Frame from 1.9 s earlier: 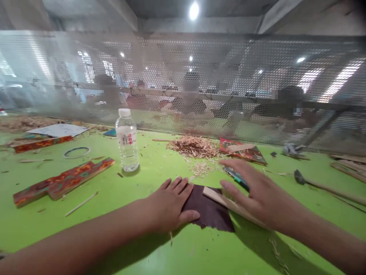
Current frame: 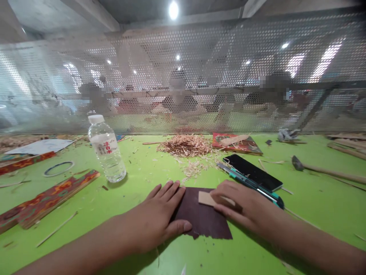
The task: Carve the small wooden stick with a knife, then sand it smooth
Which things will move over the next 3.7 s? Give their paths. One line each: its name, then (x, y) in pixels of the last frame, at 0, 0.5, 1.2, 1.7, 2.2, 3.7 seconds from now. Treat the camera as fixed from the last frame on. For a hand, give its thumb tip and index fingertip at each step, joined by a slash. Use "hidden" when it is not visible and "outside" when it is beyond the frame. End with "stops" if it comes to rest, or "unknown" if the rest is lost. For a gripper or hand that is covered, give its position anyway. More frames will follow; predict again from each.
small flat wooden stick: (214, 201) (212, 199) (218, 197) (214, 200) (214, 205) (215, 209)
right hand: (215, 208)/(214, 209) (217, 202)/(221, 210) (219, 204)/(224, 211) (218, 205)/(214, 208) (215, 210)/(213, 211) (214, 212)/(216, 214)

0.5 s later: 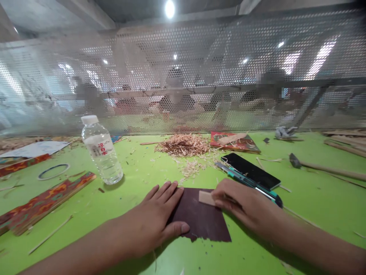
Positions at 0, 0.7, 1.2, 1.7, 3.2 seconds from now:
small flat wooden stick: (211, 199) (217, 197) (213, 200) (213, 205) (213, 210)
right hand: (215, 201)/(220, 209) (218, 203)/(223, 211) (217, 205)/(213, 208) (214, 210)/(212, 211) (213, 212)/(216, 214)

